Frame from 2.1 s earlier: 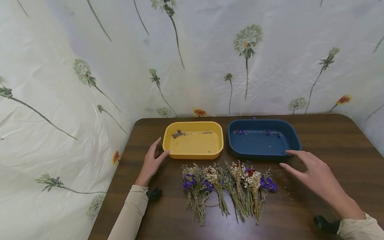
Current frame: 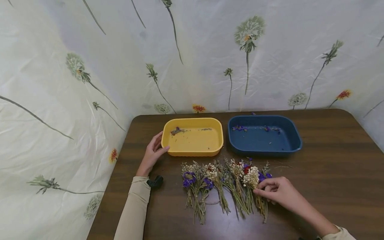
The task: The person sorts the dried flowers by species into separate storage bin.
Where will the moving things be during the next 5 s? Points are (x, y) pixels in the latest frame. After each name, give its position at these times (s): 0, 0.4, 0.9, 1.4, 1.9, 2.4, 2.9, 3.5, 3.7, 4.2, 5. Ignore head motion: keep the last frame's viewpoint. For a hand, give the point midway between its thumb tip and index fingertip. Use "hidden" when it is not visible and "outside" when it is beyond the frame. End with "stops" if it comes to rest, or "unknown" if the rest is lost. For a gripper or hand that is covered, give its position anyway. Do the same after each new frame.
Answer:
white and red dried flower bunch: (255, 188) (256, 186) (255, 182) (249, 171) (238, 159) (225, 147) (214, 137) (200, 132) (198, 133) (193, 136) (190, 140)
right hand: (261, 188) (262, 188) (261, 182) (256, 171) (244, 159) (230, 147) (221, 138) (208, 133) (206, 133) (201, 137) (201, 140)

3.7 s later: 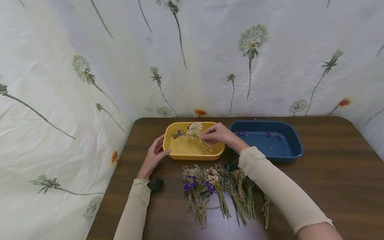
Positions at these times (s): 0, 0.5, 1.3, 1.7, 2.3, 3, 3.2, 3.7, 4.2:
white and red dried flower bunch: (200, 136) (194, 139) (192, 143) stops
right hand: (207, 136) (203, 140) (203, 144) (205, 139) (216, 134) (232, 144) (236, 149) (244, 162) (248, 174)

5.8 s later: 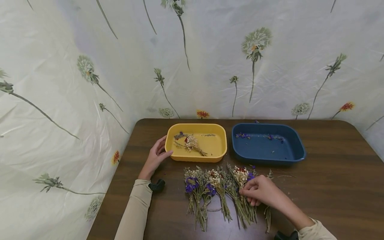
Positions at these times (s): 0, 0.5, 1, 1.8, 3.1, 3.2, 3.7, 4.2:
white and red dried flower bunch: (242, 187) (243, 184) (242, 181) (238, 170) (222, 148) (220, 147) (213, 141) (208, 137)
right hand: (246, 191) (247, 187) (248, 182) (244, 171) (230, 150) (228, 149) (221, 144) (216, 140)

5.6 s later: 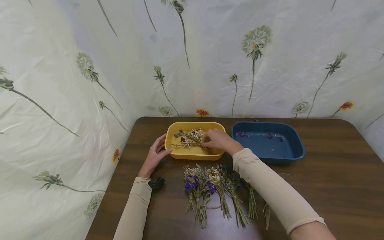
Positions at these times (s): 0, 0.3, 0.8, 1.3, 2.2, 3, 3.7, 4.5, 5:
white and red dried flower bunch: (220, 187) (220, 187) (220, 187) (220, 187) (220, 187) (220, 187) (220, 187) (221, 184) (224, 179)
right hand: (209, 144) (209, 143) (210, 143) (212, 143) (222, 160) (228, 183) (228, 192) (230, 185) (233, 180)

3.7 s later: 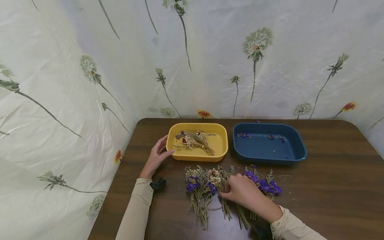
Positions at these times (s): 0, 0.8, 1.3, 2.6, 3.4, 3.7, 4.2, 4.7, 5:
white and red dried flower bunch: (221, 189) (222, 185) (225, 180) (224, 162) (216, 142) (211, 138) (206, 139) (203, 142) (203, 143)
right hand: (230, 193) (231, 186) (234, 181) (234, 165) (226, 144) (221, 140) (217, 139) (213, 143) (213, 144)

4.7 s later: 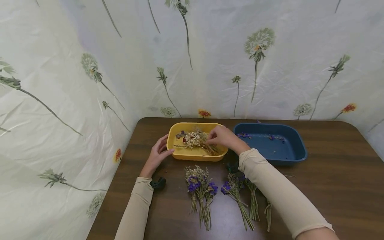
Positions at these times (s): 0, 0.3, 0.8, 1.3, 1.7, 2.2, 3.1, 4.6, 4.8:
white dried flower bunch: (200, 188) (200, 188) (200, 188) (200, 188) (200, 188) (200, 188) (198, 187) (198, 176) (201, 170)
right hand: (214, 143) (213, 144) (212, 142) (214, 153) (211, 165) (204, 182) (202, 195) (208, 181) (211, 175)

